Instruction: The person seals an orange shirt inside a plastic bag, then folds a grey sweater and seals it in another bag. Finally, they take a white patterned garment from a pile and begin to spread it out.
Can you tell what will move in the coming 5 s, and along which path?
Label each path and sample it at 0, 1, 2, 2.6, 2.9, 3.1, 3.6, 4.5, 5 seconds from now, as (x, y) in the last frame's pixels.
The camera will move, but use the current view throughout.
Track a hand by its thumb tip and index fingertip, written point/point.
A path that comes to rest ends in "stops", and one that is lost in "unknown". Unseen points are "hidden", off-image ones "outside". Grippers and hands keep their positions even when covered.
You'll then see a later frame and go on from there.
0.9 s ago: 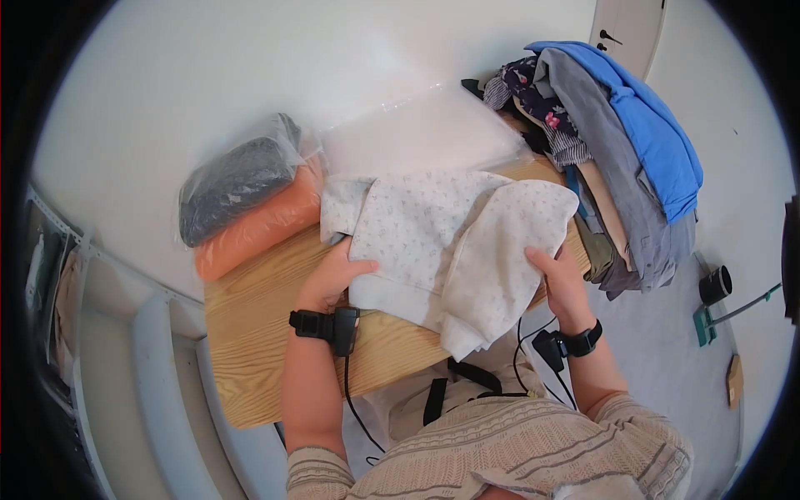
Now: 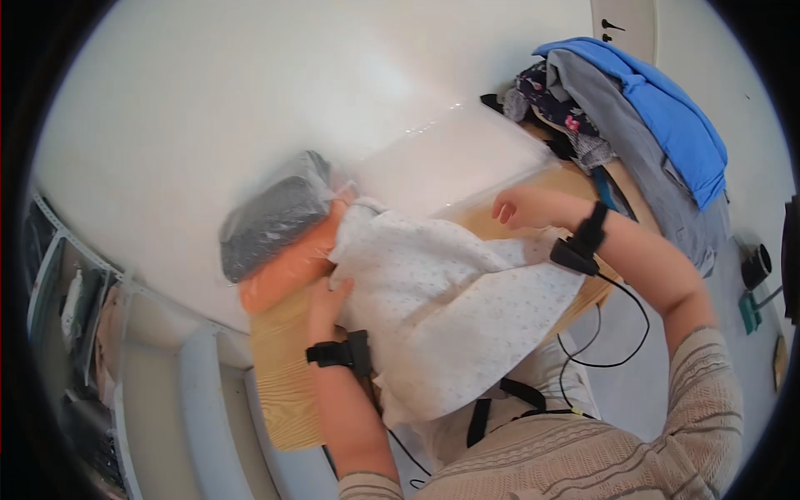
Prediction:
white patterned long-sleeve top: (438, 304) (469, 272) (464, 269) (454, 241) (479, 247) (479, 247) (499, 258) (518, 262) (514, 272)
left hand: (347, 282)/(340, 279) (358, 269)/(335, 250) (356, 281)/(353, 266) (329, 257)/(321, 243) (346, 261)/(340, 247) (349, 261)/(346, 250) (404, 338)/(398, 309) (422, 327)/(406, 289) (429, 377)/(424, 351)
right hand: (503, 221)/(501, 220) (528, 182)/(526, 165) (448, 154)/(468, 161) (462, 122)/(467, 100) (516, 174)/(512, 159) (577, 227)/(571, 214) (605, 278)/(604, 261) (629, 269)/(626, 255) (598, 320)/(585, 305)

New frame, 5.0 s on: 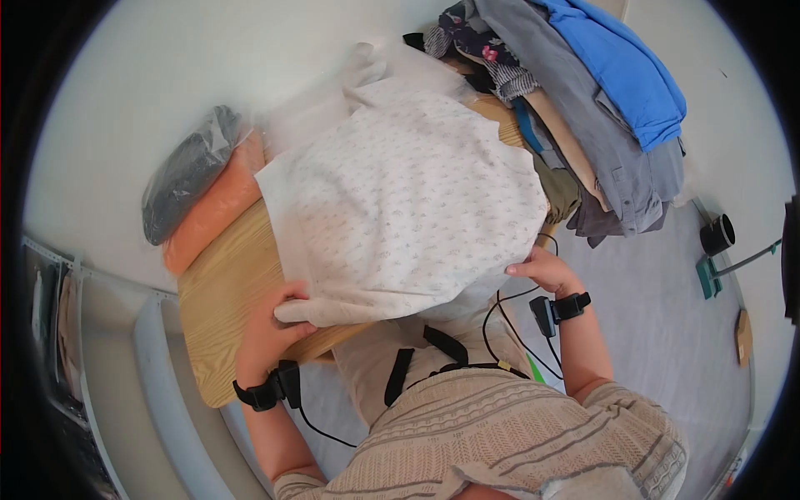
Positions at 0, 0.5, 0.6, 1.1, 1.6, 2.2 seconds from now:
white patterned long-sleeve top: (402, 206) (401, 222) (399, 223) (382, 204) (398, 193) (403, 200)
left hand: (308, 321)/(303, 293) (308, 344)/(307, 318) (314, 350)/(317, 327) (279, 274)/(264, 256) (289, 298)/(279, 272) (285, 296)/(283, 281)
right hand: (511, 262)/(499, 246) (564, 260)/(543, 240) (564, 259)/(542, 237) (510, 141)/(485, 138) (518, 175)/(518, 164) (524, 192)/(528, 183)

